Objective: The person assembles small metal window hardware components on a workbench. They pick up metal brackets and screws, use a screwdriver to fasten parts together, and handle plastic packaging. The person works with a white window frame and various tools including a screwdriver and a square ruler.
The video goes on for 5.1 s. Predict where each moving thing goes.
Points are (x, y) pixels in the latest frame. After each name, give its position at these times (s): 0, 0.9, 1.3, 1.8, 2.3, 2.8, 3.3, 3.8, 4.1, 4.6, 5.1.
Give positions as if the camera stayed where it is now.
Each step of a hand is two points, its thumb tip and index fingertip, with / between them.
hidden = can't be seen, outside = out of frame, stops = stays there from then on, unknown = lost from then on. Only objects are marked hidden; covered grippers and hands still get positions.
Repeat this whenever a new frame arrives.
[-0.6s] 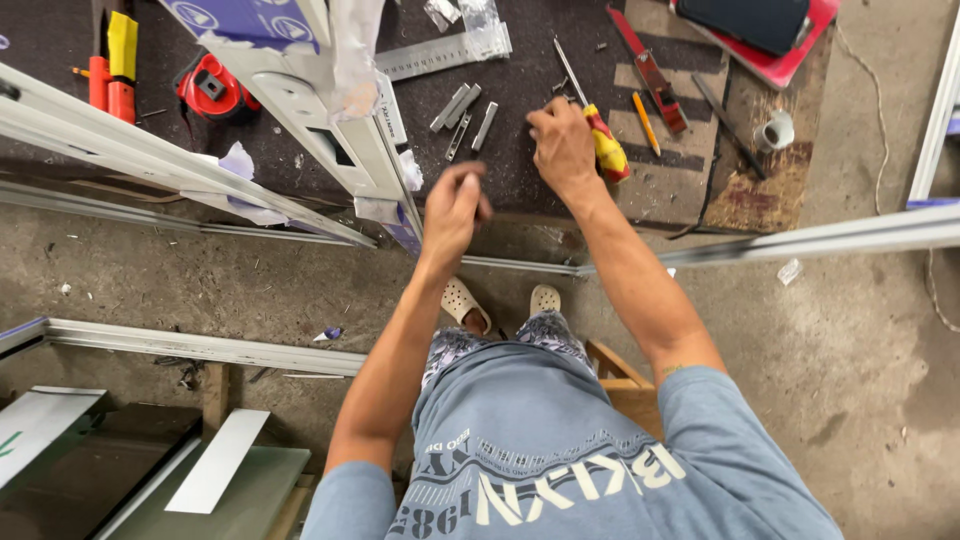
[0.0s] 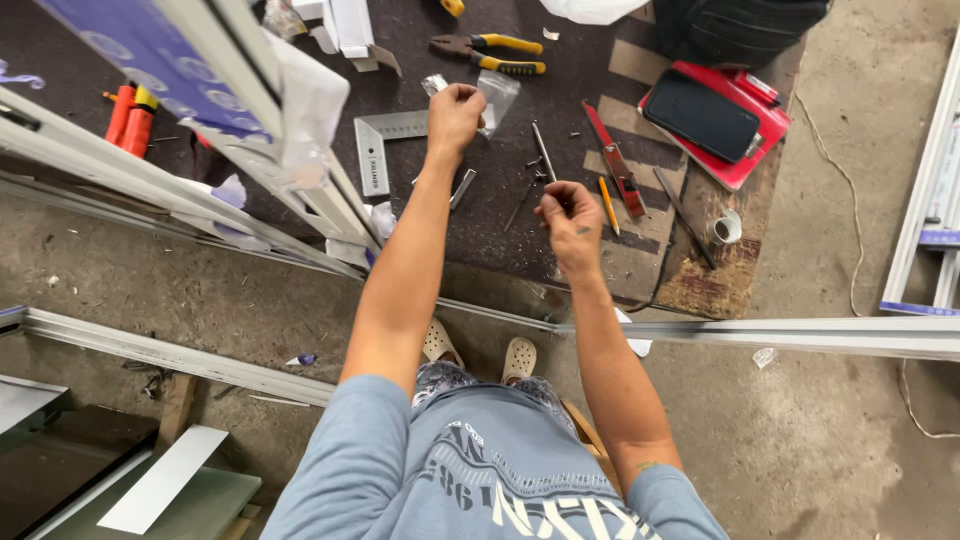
small clear zip bag: (498, 98) (482, 219) (468, 214) (473, 200) (466, 181) (441, 78) outside outside outside outside outside
left hand: (483, 92)/(483, 93) (473, 217)/(475, 215) (459, 215)/(462, 202) (468, 198)/(466, 184) (459, 186)/(458, 178) (442, 88)/(441, 84) (400, 12)/(405, 22) outside outside outside outside
right hand: (544, 197)/(547, 190) (495, 210)/(492, 204) (488, 211)/(486, 194) (483, 201)/(482, 184) (479, 178)/(473, 168) (459, 84)/(446, 72) outside outside outside outside outside

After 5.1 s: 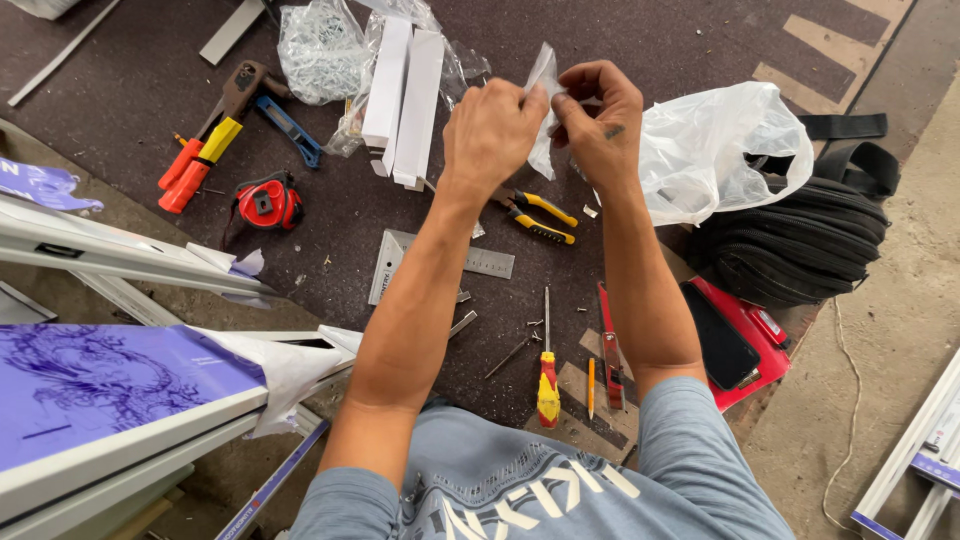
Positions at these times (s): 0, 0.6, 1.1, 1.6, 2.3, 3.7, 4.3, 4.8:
long clear plastic package: (543, 143) (572, 116) (589, 101) (560, 89) (528, 77) (515, 425) (521, 312) (521, 312)
bunch of small dark screws: hidden hidden hidden (461, 364) (416, 408) (400, 461) (438, 454) (385, 481)
left hand: (547, 87)/(528, 131) (511, 139)/(516, 137) (497, 276)/(508, 287) (469, 335)/(477, 348) (417, 375)/(430, 388) (404, 432)/(416, 444) (444, 432)/(456, 435) (390, 459)/(401, 461)
right hand: (559, 94)/(562, 84) (616, 83)/(608, 62) (633, 53)/(620, 26) unknown

